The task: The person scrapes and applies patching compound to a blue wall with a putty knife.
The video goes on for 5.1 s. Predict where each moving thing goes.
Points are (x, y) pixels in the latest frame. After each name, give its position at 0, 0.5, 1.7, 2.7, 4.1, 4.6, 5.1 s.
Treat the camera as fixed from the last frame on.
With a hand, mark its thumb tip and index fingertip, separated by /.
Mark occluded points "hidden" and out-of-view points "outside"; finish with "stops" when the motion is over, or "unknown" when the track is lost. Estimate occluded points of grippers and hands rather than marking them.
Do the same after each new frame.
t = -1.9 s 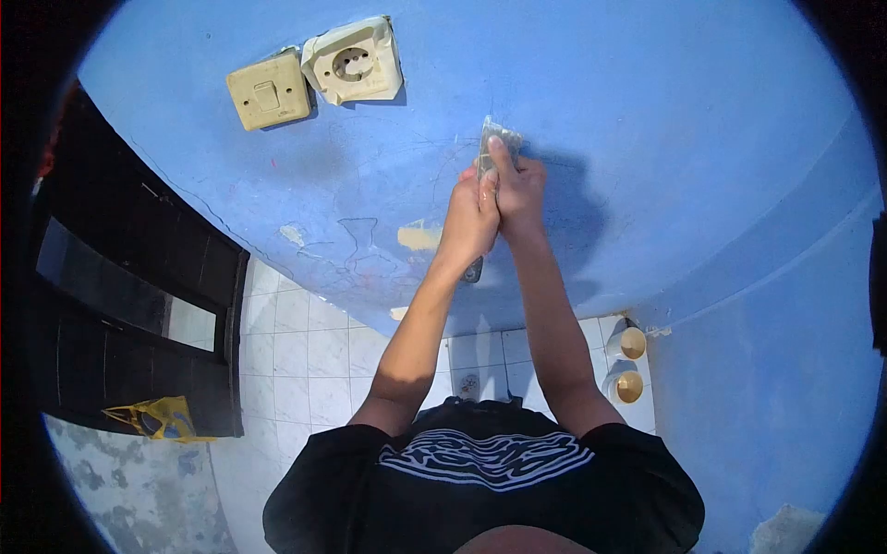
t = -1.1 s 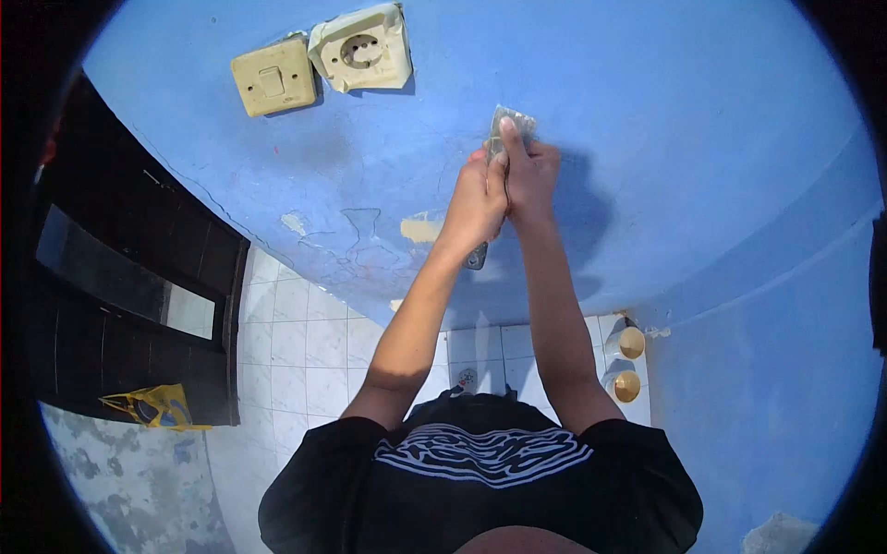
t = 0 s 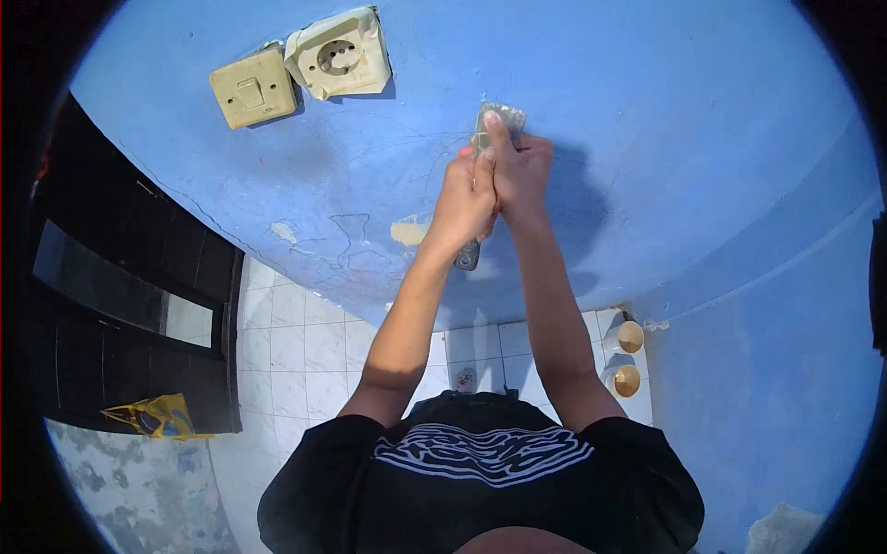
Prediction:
left hand: (489, 154)/(500, 191) (485, 151)/(496, 192) (484, 156)/(492, 183) (487, 165)/(502, 197) (486, 178)/(498, 213) stops
right hand: (491, 120)/(478, 156) (493, 122)/(474, 156) (489, 127)/(474, 160) (493, 128)/(474, 152) (493, 139)/(476, 164) (496, 133)/(477, 158) (493, 129)/(475, 153)

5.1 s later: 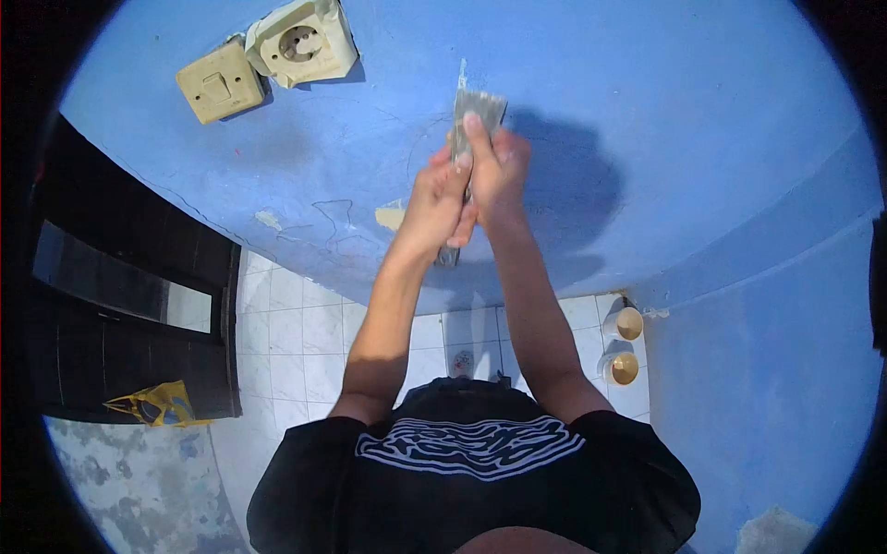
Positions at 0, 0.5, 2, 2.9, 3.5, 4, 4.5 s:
metal putty knife with black handle: (468, 150) (471, 146) (488, 153) (480, 155) (481, 157) (483, 169) (473, 166)
left hand: (465, 158)/(479, 192) (467, 153)/(478, 191) (483, 164)/(499, 186) (468, 164)/(485, 188) (478, 166)/(494, 191) (484, 168)/(497, 190) (473, 169)/(487, 195)
right hand: (472, 109)/(454, 136) (469, 111)/(453, 136) (485, 123)/(471, 157) (482, 124)/(465, 146) (484, 124)/(466, 147) (482, 127)/(461, 147) (473, 128)/(456, 150)

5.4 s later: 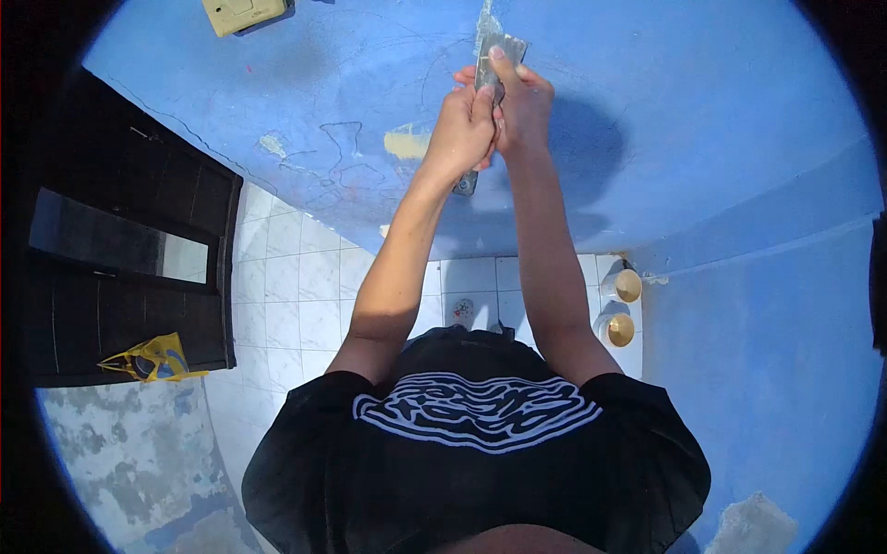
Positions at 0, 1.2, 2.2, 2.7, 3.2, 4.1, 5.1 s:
metal putty knife with black handle: (489, 90) (500, 43) (494, 70) (501, 43) (497, 56) (501, 39) (504, 19)
left hand: (490, 83)/(497, 115) (500, 56)/(509, 87) (495, 63)/(505, 96) (500, 44)/(512, 80) (497, 57)/(509, 90) (502, 41)/(514, 74) (504, 18)/(515, 55)
right hand: (496, 45)/(477, 60) (503, 20)/(488, 33) (497, 24)/(480, 40) (503, 9)/(486, 24) (504, 12)/(488, 27) outside/(489, 13) outside

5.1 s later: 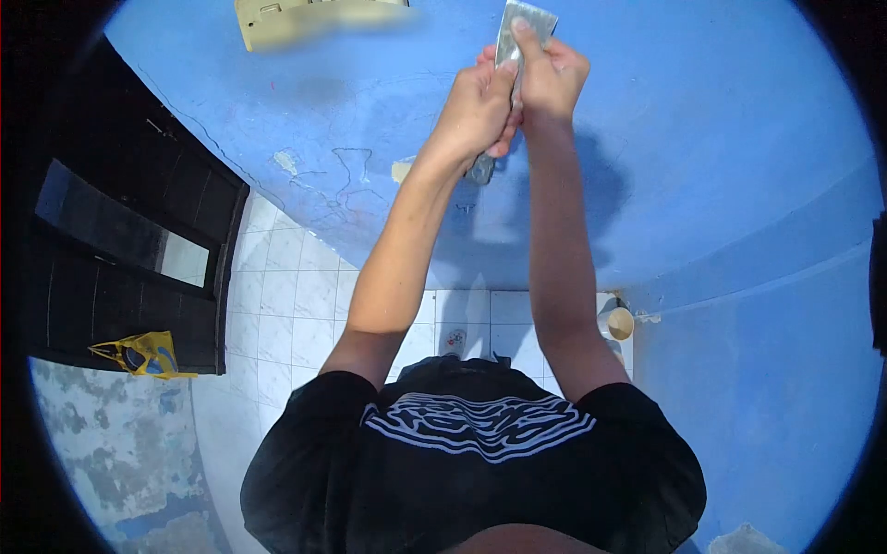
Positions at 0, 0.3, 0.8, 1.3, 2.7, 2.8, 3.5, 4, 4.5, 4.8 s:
metal putty knife with black handle: (511, 64) (515, 59) (512, 68) (517, 36) (492, 128) (487, 137) (485, 136) (492, 121) stops
left hand: (512, 63)/(519, 99) (516, 55)/(526, 91) (510, 66)/(521, 99) (524, 28)/(532, 66) (483, 153)/(480, 128) (477, 160)/(474, 133) (473, 160)/(484, 143) (477, 154)/(492, 148) (477, 153)/(489, 143) (479, 151)/(498, 165)
right hand: (515, 25)/(500, 41) (521, 18)/(507, 32) (518, 27)/(502, 40) outside/(513, 10) (507, 77)/(486, 106) (502, 85)/(482, 113) (504, 99)/(477, 106) (503, 85)/(480, 100) (498, 85)/(477, 98) (504, 87)/(483, 107)

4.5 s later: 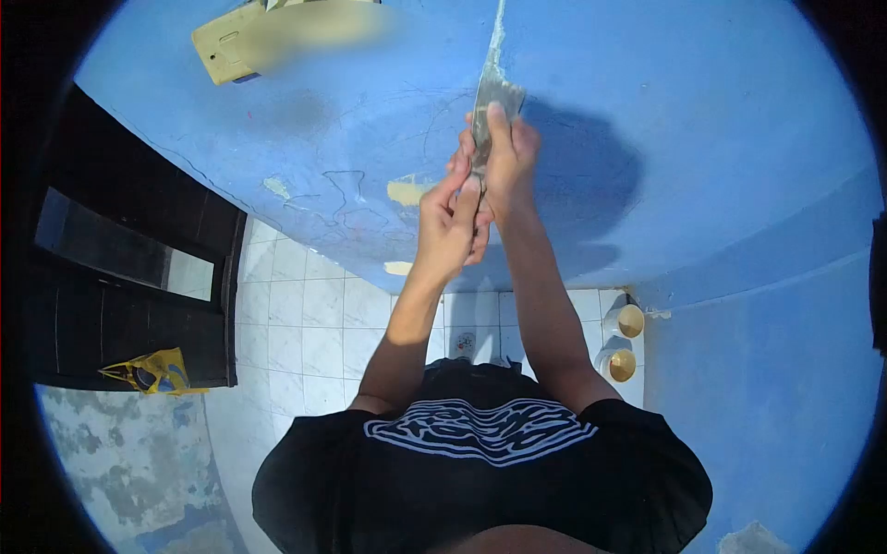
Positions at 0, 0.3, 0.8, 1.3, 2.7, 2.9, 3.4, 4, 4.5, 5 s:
left hand: (475, 178)/(487, 164) (477, 176)/(498, 190) (471, 177)/(488, 211) (475, 173)/(492, 205) (481, 178)/(500, 211) (483, 181)/(500, 214) (474, 178)/(485, 210) (477, 170)/(490, 205) (483, 168)/(498, 201) (476, 181)/(491, 214)
right hand: (494, 100)/(471, 114) (501, 103)/(479, 125) (499, 103)/(483, 124) (499, 98)/(482, 119) (504, 103)/(500, 137) (499, 107)/(493, 142) (495, 109)/(481, 134) (504, 98)/(490, 126) (503, 96)/(499, 133) (496, 102)/(486, 135)

